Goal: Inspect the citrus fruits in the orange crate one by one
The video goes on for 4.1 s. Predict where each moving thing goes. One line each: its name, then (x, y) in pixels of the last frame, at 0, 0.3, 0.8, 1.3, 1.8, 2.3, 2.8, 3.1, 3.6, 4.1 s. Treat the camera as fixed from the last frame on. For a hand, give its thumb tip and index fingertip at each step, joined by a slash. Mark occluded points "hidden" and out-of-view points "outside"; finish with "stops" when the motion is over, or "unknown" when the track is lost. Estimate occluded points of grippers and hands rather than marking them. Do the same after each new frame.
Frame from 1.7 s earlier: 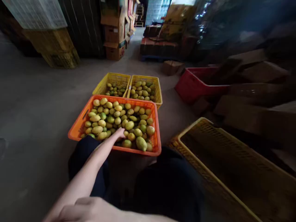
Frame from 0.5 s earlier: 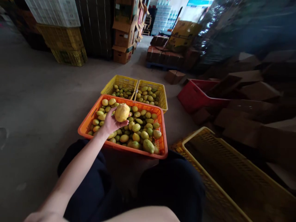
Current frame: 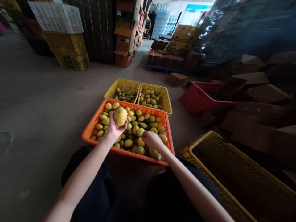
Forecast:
large yellow lemon: (120, 117) (123, 119) (122, 119) (133, 121) (139, 121) (139, 121) (136, 122) (137, 125) (138, 128) (146, 124)
smaller yellow lemon: (141, 142) (140, 135) (139, 125) (143, 126) (147, 129) (147, 127) (145, 127) (150, 123) (140, 122) (135, 115)
left hand: (116, 111)/(126, 113) (119, 111)/(127, 112) (117, 114)/(125, 113) (131, 113)/(136, 114) (136, 110)/(142, 115) (135, 116)/(140, 115) (132, 117)/(137, 117) (134, 115)/(140, 116) unknown
right hand: (137, 137)/(140, 139) (128, 135)/(130, 132) (139, 125)/(142, 123) (142, 130)/(146, 117) (147, 131)/(152, 119) (150, 120)/(147, 122) (149, 119)/(146, 123) (152, 119)/(151, 118) (133, 135)/(139, 120) (141, 130)/(149, 119)

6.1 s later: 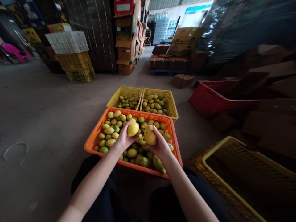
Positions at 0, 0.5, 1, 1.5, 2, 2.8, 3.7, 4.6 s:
large yellow lemon: (150, 135) (149, 137) (148, 135) (148, 134) (154, 128) (150, 130) (153, 134) (166, 136)
smaller yellow lemon: (133, 129) (130, 129) (131, 129) (134, 128) (138, 126) (136, 128) (134, 127) (133, 131)
left hand: (131, 121)/(136, 124) (128, 121)/(133, 123) (128, 124)/(135, 124) (134, 124)/(133, 122) (144, 134)/(139, 120) (137, 125)/(139, 123) (133, 122)/(137, 123) (130, 130)/(130, 129)
right hand: (151, 126)/(149, 128) (152, 127)/(148, 129) (150, 129)/(146, 130) (149, 129)/(148, 130) (147, 134)/(159, 123) (152, 129)/(151, 128) (154, 126)/(153, 126) (168, 127)/(163, 127)

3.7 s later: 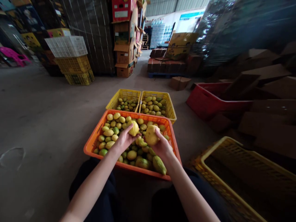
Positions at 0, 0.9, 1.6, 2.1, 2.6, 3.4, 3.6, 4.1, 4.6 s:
large yellow lemon: (152, 135) (165, 137) (143, 166) hidden hidden hidden hidden hidden hidden
elongated pale yellow-green lemon: hidden hidden hidden hidden hidden (120, 126) (126, 128) (127, 130) (118, 129)
left hand: (133, 124)/(136, 125) (129, 132)/(130, 131) (118, 158)/(119, 155) (115, 153)/(113, 152) (113, 147)/(114, 141) (118, 127)/(116, 122) (120, 126)/(124, 123) (124, 123)/(127, 121) (114, 124)/(116, 120)
right hand: (153, 128)/(152, 127) (166, 128)/(161, 128) (138, 150)/(140, 152) (157, 133)/(153, 131) (163, 133)/(163, 132) (163, 133)/(163, 132) (152, 132)/(150, 131) (142, 138)/(142, 137) unknown

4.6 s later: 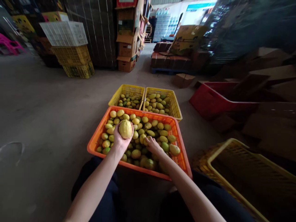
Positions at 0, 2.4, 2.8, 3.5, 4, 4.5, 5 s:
elongated pale yellow-green lemon: (125, 129) (141, 134) (141, 134) (139, 135) (140, 136) stops
left hand: (120, 123)/(123, 119) (138, 125)/(141, 126) (136, 125)/(141, 125) (135, 127)/(140, 128) (135, 129)/(141, 128) (136, 129)/(143, 129) (136, 130)/(141, 127)

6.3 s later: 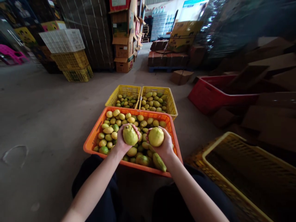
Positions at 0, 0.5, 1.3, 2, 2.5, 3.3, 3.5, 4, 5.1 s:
elongated pale yellow-green lemon: (130, 136) (133, 139) (135, 138) (133, 141) (155, 135) (148, 140) (148, 139) (147, 135) (147, 132)
round greenish-yellow lemon: (156, 137) (153, 142) (148, 130) (137, 131) (128, 132) (132, 137) (131, 134) (127, 128) (130, 122)
left hand: (129, 124)/(131, 126) (130, 129)/(133, 131) (130, 128)/(138, 124) unknown
right hand: (157, 127)/(152, 128) (153, 134)/(152, 136) (151, 127)/(148, 124) (130, 146)/(130, 133) (162, 126)/(152, 128) (154, 129)/(147, 135) (153, 128)/(147, 131) (150, 129)/(146, 129) (143, 131)/(148, 126)

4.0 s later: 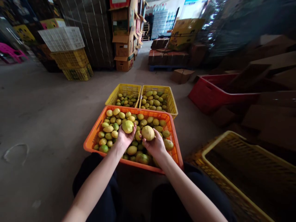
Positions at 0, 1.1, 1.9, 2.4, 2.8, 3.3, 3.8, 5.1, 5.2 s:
elongated pale yellow-green lemon: (148, 133) (148, 131) (153, 128) (155, 130) (153, 129) (151, 129) (151, 130) (152, 128) (152, 128)
round greenish-yellow lemon: (128, 126) (130, 120) (135, 123) (131, 127) (133, 127) (131, 127) stops
left hand: (124, 123)/(131, 121) (137, 124)/(128, 116) (135, 123)/(134, 113) (127, 120)/(131, 115) (128, 120)/(132, 116) (127, 121)/(131, 116) (127, 121)/(130, 115) (127, 120)/(129, 118) (127, 120)/(129, 118)
right hand: (151, 127)/(147, 128) (144, 130)/(148, 125) (156, 124)/(153, 123) (159, 123)/(155, 118) (156, 122)/(152, 117) stops

